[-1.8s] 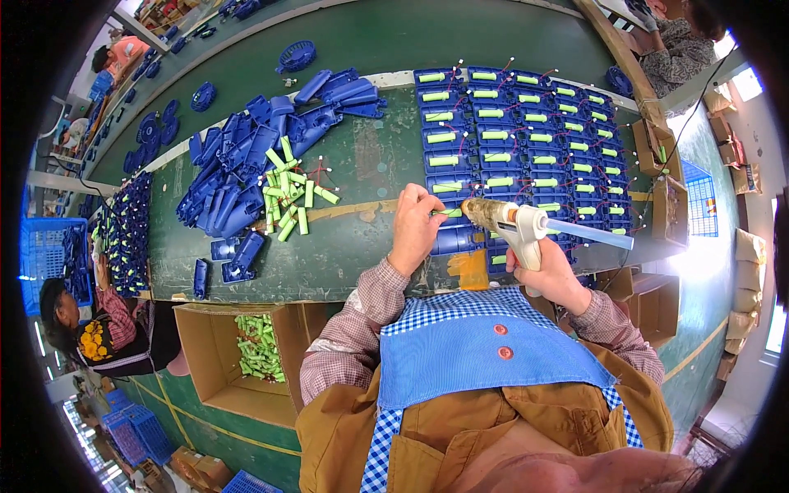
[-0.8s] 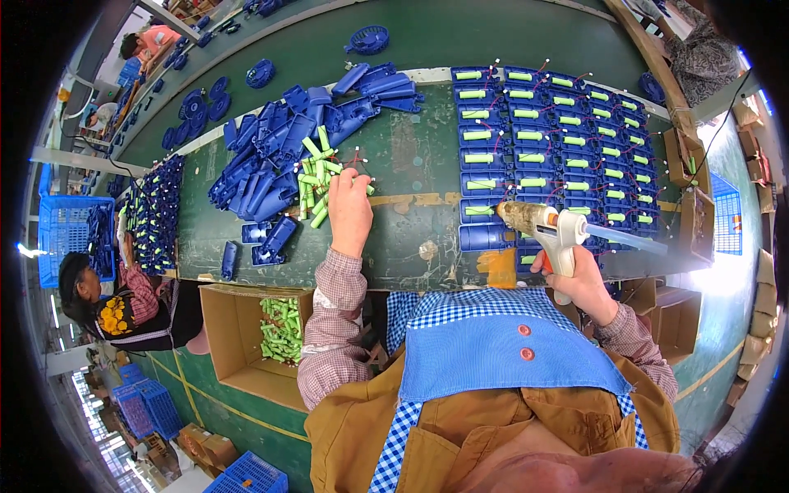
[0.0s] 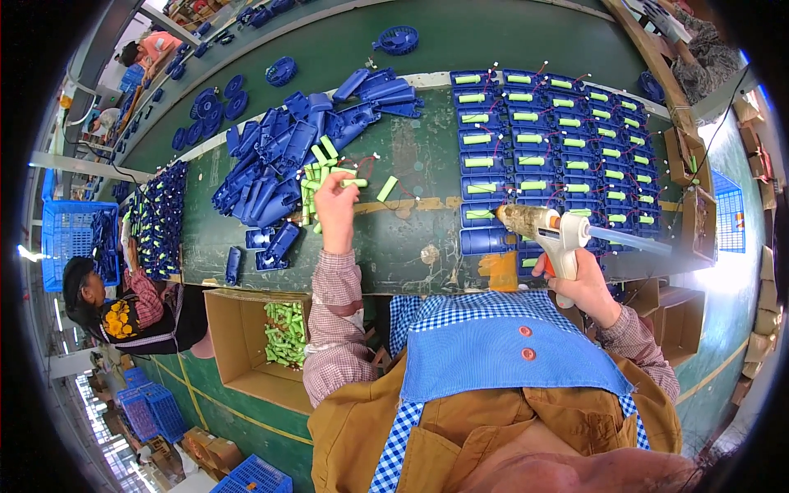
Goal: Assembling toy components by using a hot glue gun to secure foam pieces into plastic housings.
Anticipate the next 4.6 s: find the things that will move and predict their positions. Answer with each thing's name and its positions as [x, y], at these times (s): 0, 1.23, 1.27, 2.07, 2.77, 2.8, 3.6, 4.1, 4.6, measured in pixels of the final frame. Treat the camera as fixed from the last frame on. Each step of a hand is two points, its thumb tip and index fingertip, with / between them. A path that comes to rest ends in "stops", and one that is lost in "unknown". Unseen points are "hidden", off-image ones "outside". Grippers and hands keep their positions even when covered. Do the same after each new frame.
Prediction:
green cylindrical battery: [354, 182] [372, 168] [371, 168] [366, 173] [353, 187] [353, 187] [365, 191] [350, 170] [349, 171]
left hand: [355, 185]/[353, 174] [369, 166]/[364, 149] [369, 166]/[364, 148] [367, 171]/[366, 169] [351, 166]/[355, 178] [352, 167]/[355, 179] [364, 188]/[373, 180] [342, 178]/[323, 156] [388, 192]/[383, 180]

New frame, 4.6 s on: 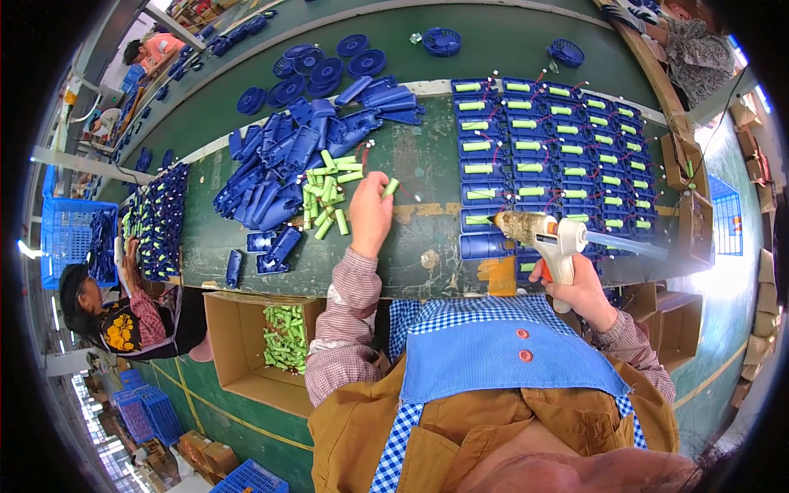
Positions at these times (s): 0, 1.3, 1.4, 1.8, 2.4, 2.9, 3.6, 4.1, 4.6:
white hot glue gun: [554, 235] [546, 267] [548, 270] [542, 274] [545, 278] [550, 273] [548, 273] [570, 271] [743, 235]
green cylindrical battery: [390, 189] [473, 243] [478, 245] stops
left hand: [387, 199]/[383, 186] [470, 251]/[466, 239] [473, 252]/[469, 240] [474, 251]/[472, 242] [475, 251]/[472, 240] [466, 243]/[461, 228] [461, 238]/[457, 227] [461, 238]/[455, 222] [445, 230]/[441, 219]
right hand: [548, 289]/[539, 269] [543, 314]/[540, 292] [545, 317]/[541, 295] [538, 317]/[535, 298] [539, 319]/[540, 303] [543, 322]/[537, 299] [540, 323]/[536, 302] [565, 323]/[560, 289] [728, 271]/[731, 255]

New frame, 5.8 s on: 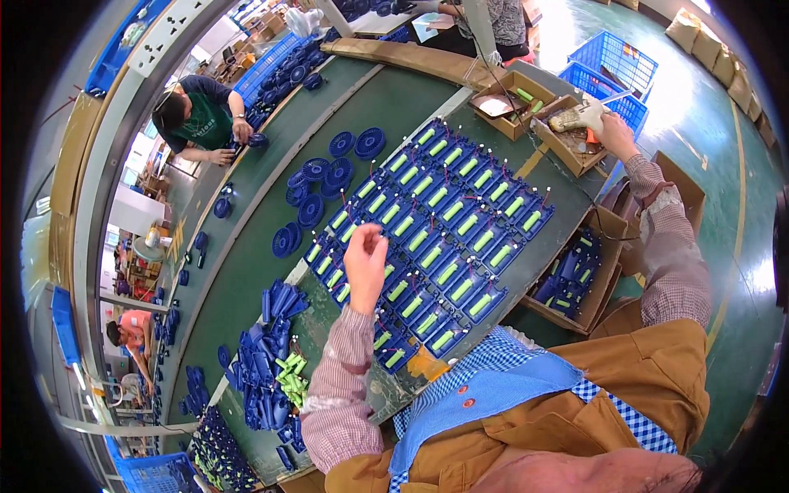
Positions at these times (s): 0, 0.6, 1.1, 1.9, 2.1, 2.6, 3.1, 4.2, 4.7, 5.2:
row of blue housings with batteries: [476, 176] [474, 183] [479, 175] [583, 255] [556, 268] [565, 273] hidden hidden hidden hidden
row of blue housings with batteries: [446, 207] [446, 207] [446, 207] [446, 207] [446, 207] [446, 207] [442, 212] [570, 263] [564, 274] hidden
row of blue housings with batteries: [420, 243] [420, 243] [420, 243] [420, 243] [420, 243] [420, 243] [420, 243] [420, 243] [420, 243] [425, 261]
left hand: [384, 241]/[378, 231] [438, 149]/[420, 123] [465, 149]/[445, 146] [570, 255]/[571, 223] [558, 258]/[561, 234] [395, 160]/[391, 140] [408, 171]/[395, 146] [577, 267]/[575, 231] [462, 219]/[465, 198] [393, 207]/[372, 172]
right hand: [594, 131]/[600, 121] [552, 242]/[556, 219] [500, 184]/[517, 170] [596, 260]/[586, 245] [564, 267]/[564, 253] [571, 277]/[571, 267] [493, 265]/[511, 236] [594, 260]/[587, 254] [587, 264]/[586, 264] [518, 330]/[509, 311]

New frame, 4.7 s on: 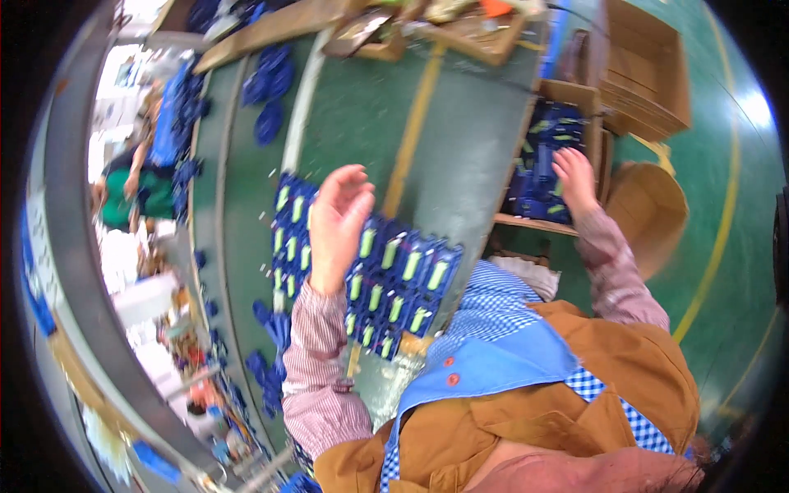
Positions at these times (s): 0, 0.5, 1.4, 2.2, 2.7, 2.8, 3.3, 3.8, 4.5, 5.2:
row of blue housings with batteries: [362, 242] [376, 231] [365, 225] [544, 183] [541, 205] [541, 205] [541, 205] hidden hidden hidden
row of blue housings with batteries: [356, 288] [356, 288] [356, 288] [356, 288] [356, 288] [356, 288] [331, 298] [351, 266] [353, 278] [376, 265]
left hand: [372, 195]/[365, 168] [322, 191]/[284, 170] [342, 196]/[321, 190] [474, 205]/[463, 171] [274, 247]/[264, 239] [278, 244]/[267, 236] [286, 251]/[273, 244] [310, 229]/[275, 213] [336, 216]/[313, 212] [363, 205]/[343, 205]
right hand: [568, 154]/[568, 151] [496, 288]/[482, 262] [385, 221]/[392, 183] [564, 182]/[559, 168] [497, 276]/[482, 265] [476, 317]/[459, 310] [464, 330]/[451, 327] [463, 333]/[450, 325] [420, 290]/[415, 276] [425, 271]/[418, 247]

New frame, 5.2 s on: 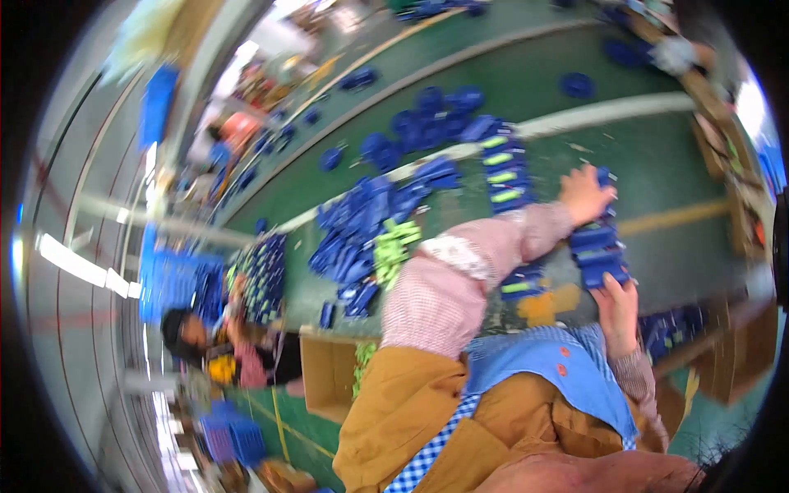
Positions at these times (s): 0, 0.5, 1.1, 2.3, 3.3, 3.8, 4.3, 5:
row of blue housings with batteries: [597, 234] [696, 300] [662, 330] hidden hidden hidden hidden hidden
row of blue housings with batteries: [508, 200] [508, 200] [508, 200] [510, 214] [645, 195] stops
blue plastic housing: hidden hidden hidden [549, 104] [586, 95] [608, 90] [529, 181] [509, 213]
blue plastic housing: hidden hidden hidden [565, 107] [594, 97] [612, 88] [527, 184] [517, 221]
left hand: [610, 195]/[590, 175] [695, 276]/[704, 247] [604, 217]/[615, 201] [503, 153]/[496, 139] [590, 103]/[591, 95] [602, 101]/[606, 88] [520, 193]/[524, 172] [506, 237]/[503, 203]
right hand: [607, 275]/[609, 259] [679, 326]/[680, 315] [677, 332]/[679, 331] [492, 297]/[488, 270] [639, 283]/[643, 252] [652, 287]/[658, 256] [629, 290]/[635, 264] [598, 270]/[597, 241]

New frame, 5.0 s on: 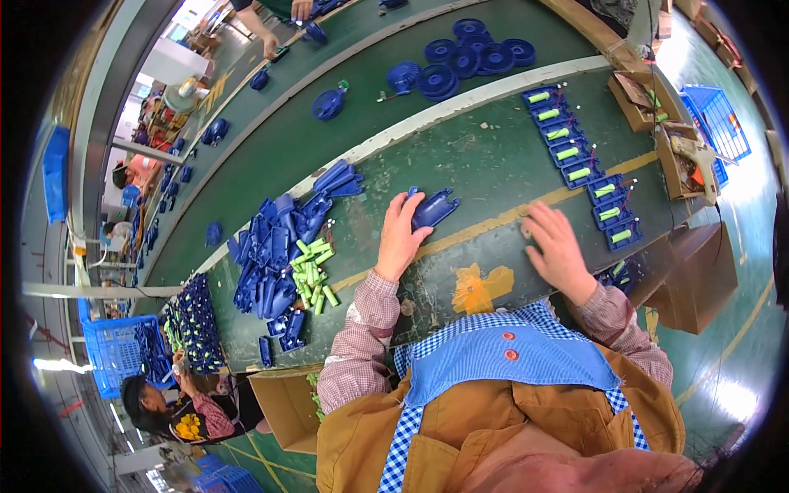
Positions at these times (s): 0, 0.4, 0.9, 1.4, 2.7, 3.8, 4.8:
blue plastic housing: [428, 206] [414, 196] [433, 207] [441, 210] [444, 212] [444, 212] [505, 190]
blue plastic housing: [438, 213] [434, 216] [442, 236] [449, 240] [454, 238] [454, 238] [506, 212]
blue plastic housing: hidden [343, 187] [353, 185] [398, 167] [435, 183] [435, 183] [514, 159]
blue plastic housing: hidden [337, 180] [349, 175] [388, 164] [404, 147] [425, 169] [508, 138]
blue plastic housing: hidden [329, 175] [342, 170] [379, 160] [372, 172] [399, 148] [495, 120]
left hand: [429, 230]/[420, 196] [413, 198]/[414, 180] [347, 188]/[345, 156] [392, 187]/[374, 147] [378, 179]/[372, 169] [400, 155]/[390, 140] [510, 148]/[494, 122]
right hand: [533, 249]/[527, 220] [464, 242]/[445, 222] [463, 241]/[441, 219] [463, 247]/[445, 222] [420, 141]/[412, 135] [474, 226]/[464, 200] [500, 210]/[502, 176]

